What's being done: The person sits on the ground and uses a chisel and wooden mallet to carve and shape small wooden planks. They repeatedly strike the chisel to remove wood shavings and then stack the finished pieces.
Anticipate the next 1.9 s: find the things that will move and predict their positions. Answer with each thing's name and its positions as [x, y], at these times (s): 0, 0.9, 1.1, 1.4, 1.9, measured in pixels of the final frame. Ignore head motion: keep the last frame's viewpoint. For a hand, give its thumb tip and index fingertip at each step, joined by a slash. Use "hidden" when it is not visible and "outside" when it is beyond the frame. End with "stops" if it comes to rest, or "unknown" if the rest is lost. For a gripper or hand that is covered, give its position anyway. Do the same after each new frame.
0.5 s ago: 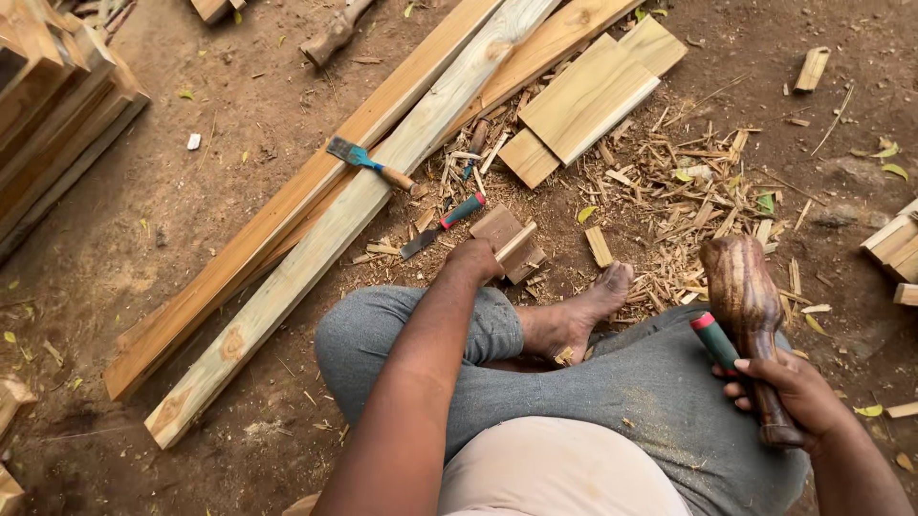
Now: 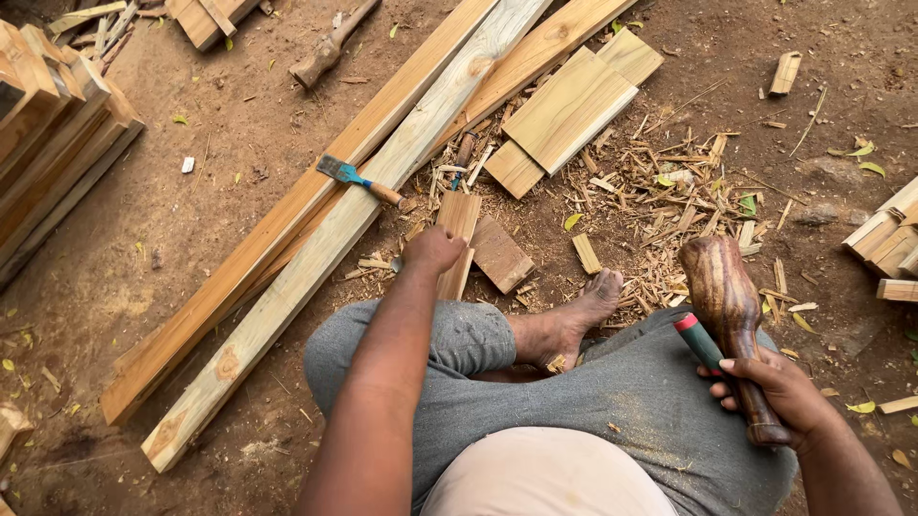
small notched wooden plank: [455, 241] [500, 280] [515, 293] [537, 302] [504, 251]
large dark wooden mallet: [729, 318] [742, 337] [740, 332] [739, 332] [749, 328]
left hand: [460, 241]/[442, 240] [476, 279]/[453, 262] [493, 298]/[475, 278] [501, 317]/[489, 288] [463, 289]/[452, 274]
right hand: [728, 363]/[715, 357] [741, 372]/[727, 371] [739, 369]/[723, 370] [738, 368]/[725, 366] [744, 365]/[732, 361]

